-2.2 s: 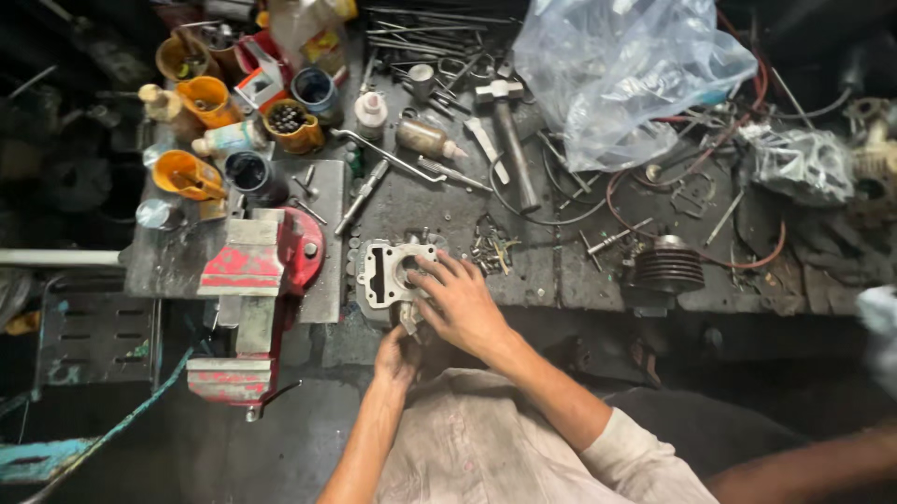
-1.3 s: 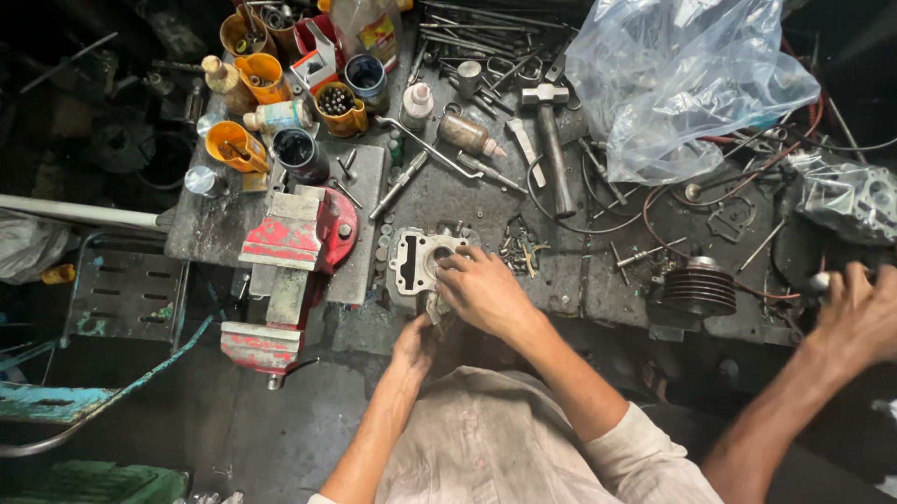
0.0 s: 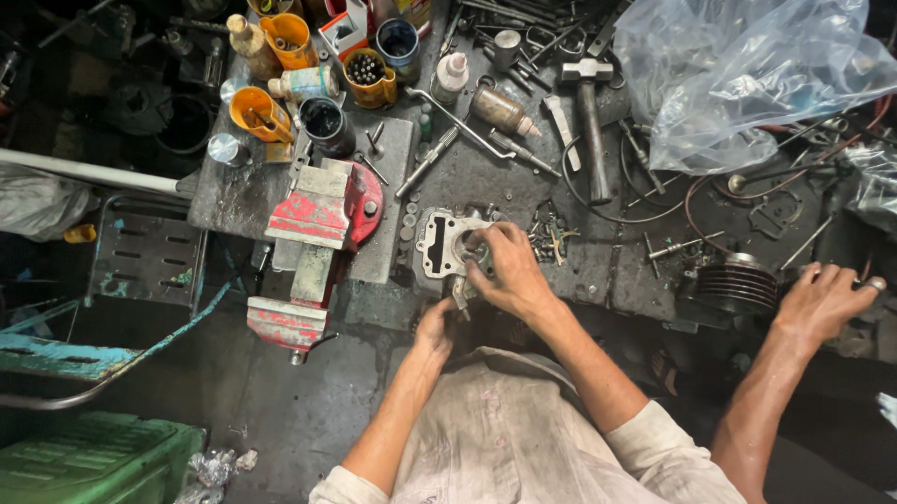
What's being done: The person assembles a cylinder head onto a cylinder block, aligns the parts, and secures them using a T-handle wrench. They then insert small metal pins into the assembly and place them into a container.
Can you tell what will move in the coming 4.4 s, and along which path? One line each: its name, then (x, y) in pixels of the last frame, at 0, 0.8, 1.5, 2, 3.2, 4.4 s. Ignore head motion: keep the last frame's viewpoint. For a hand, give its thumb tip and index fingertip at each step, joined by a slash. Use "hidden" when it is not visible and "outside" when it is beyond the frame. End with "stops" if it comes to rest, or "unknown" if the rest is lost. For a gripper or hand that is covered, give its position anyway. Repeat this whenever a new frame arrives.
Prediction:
aluminium cylinder head: (454, 249) (500, 281) (507, 278) stops
left hand: (462, 290)/(464, 284) (509, 337)/(510, 321) (515, 329)/(514, 314) (516, 328)/(515, 315) (511, 321)/(516, 314) (515, 321)/(526, 312)
right hand: (473, 267)/(476, 240) (621, 243)/(607, 218) (548, 276)/(568, 257) (542, 294)/(554, 279) (542, 319)/(542, 290) (546, 321)/(547, 302)

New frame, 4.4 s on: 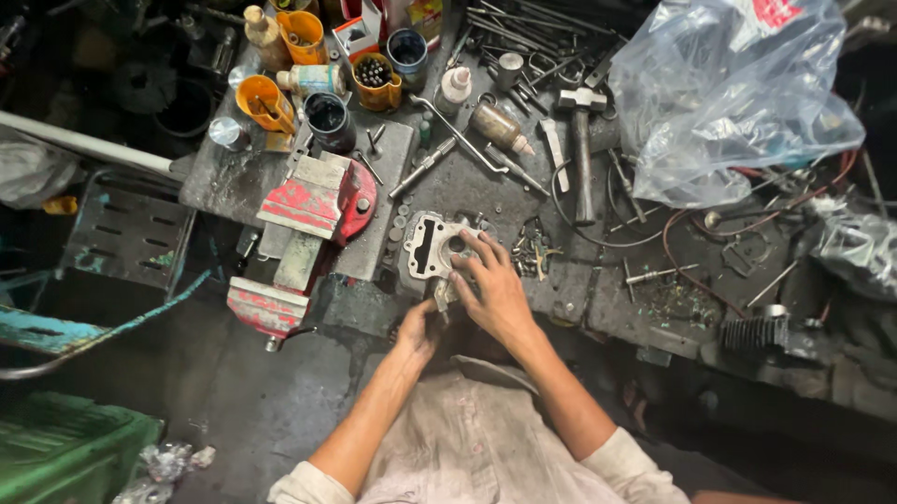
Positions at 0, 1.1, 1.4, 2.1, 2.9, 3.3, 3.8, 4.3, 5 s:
small steel engine valve: (371, 144) (371, 144) (371, 144) (371, 144) (371, 144) (371, 144) (453, 160) (545, 178) (473, 233)
left hand: (441, 292)/(453, 287) (441, 292)/(453, 283) (441, 292)/(450, 286) (440, 295)/(452, 285) (427, 304)/(437, 300) (370, 337)/(382, 319) (366, 324)/(372, 314) (402, 297)/(377, 274) (452, 302)/(396, 256)
right hand: (453, 280)/(456, 263) (459, 276)/(454, 252) (455, 276)/(450, 261) (456, 278)/(455, 256) (450, 127)/(454, 102) (386, 143)/(387, 131) (360, 150)/(359, 142) (531, 186)/(571, 147) (472, 242)/(484, 241)

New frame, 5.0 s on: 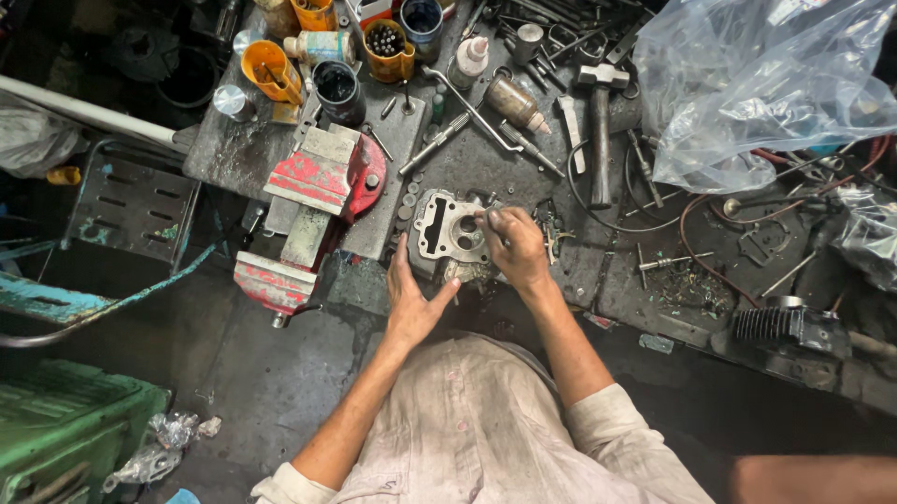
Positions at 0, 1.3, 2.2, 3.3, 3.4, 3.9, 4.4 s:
aluminium cylinder head: (454, 234) (458, 236) (479, 239) (479, 232) (485, 233) (476, 232) (477, 234)
left hand: (457, 284)/(399, 236) (435, 284)/(409, 285) (500, 213)/(480, 185) (476, 192)/(460, 187) (482, 192)/(465, 186) (468, 188)/(462, 185) (481, 280)/(486, 217)
right hand: (480, 222)/(493, 221) (487, 187)/(489, 185) (476, 306)/(469, 301) (523, 222)/(539, 227) (525, 221)/(544, 222) (498, 185)/(493, 170) (492, 193)/(483, 174)

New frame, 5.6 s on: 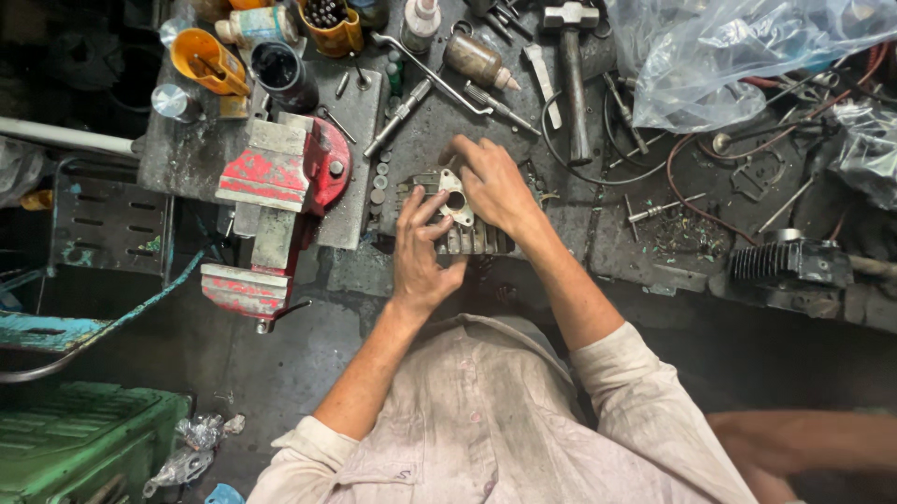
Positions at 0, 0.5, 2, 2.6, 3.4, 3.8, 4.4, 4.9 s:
left hand: (463, 248)/(449, 219) (461, 249)/(446, 223) (448, 254)/(430, 231) (448, 254)/(433, 230) (456, 258)/(439, 231) (471, 256)/(448, 226) (458, 254)/(442, 227) (453, 261)/(438, 236)
right hand: (466, 171)/(449, 159) (465, 170)/(447, 157) (450, 170)/(436, 160) (451, 170)/(440, 162) (456, 165)/(443, 155) (468, 163)/(455, 152) (462, 159)/(449, 140) (450, 166)/(442, 160)

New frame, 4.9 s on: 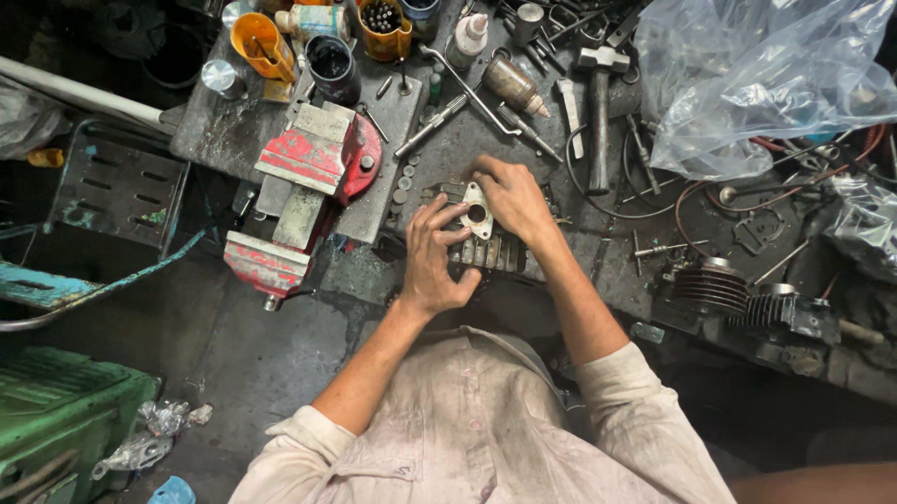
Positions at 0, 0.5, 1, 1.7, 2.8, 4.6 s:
aluminium cylinder head: (474, 228) (476, 240) (492, 236) (479, 229) (469, 221) (471, 231)
left hand: (470, 264)/(462, 236) (477, 273)/(465, 237) (464, 235)/(439, 205) (442, 266)/(419, 230) (443, 284)/(447, 268) (429, 277)/(442, 272)
right hand: (480, 174)/(473, 169) (499, 169)/(493, 162) (533, 206)/(501, 212) (499, 260)/(524, 232) (469, 249)/(473, 239) (532, 44)/(538, 18)

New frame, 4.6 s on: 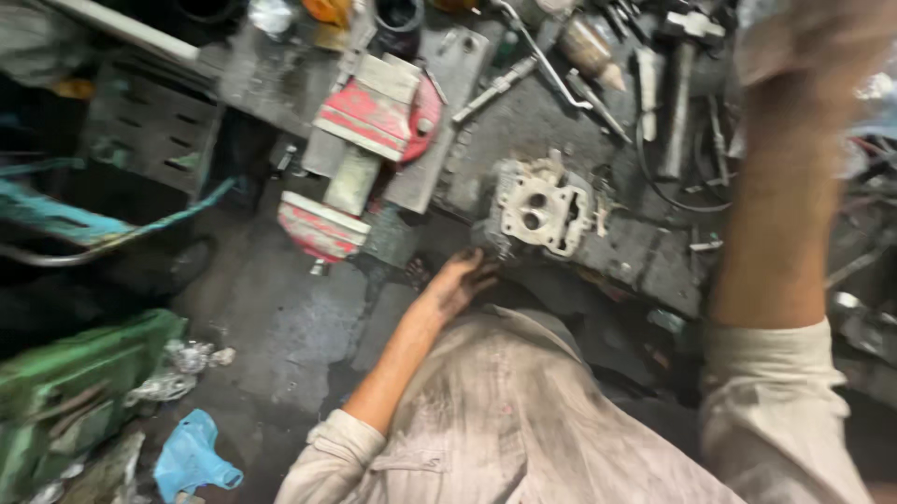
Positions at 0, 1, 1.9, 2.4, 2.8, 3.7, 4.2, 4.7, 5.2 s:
aluminium cylinder head: (541, 213) (535, 226) (549, 208) (547, 195) (536, 192) (330, 147) (330, 151) (330, 145) (327, 128)
left hand: (478, 254)/(490, 249) (382, 298)/(398, 273) (492, 241)/(478, 230) (491, 240)/(486, 238) (483, 233)/(440, 226) (257, 74)/(281, 57) (257, 151)/(278, 145) (337, 261)/(339, 240) (356, 246)/(339, 228)
right hand: (684, 3)/outside (549, 54)/(551, 37) (599, 169)/(595, 149) (563, 157)/(549, 152) (572, 144)/(547, 131) (388, 263)/(420, 172) (421, 190)/(439, 158) (395, 157)/(397, 135) (399, 134)/(374, 127)

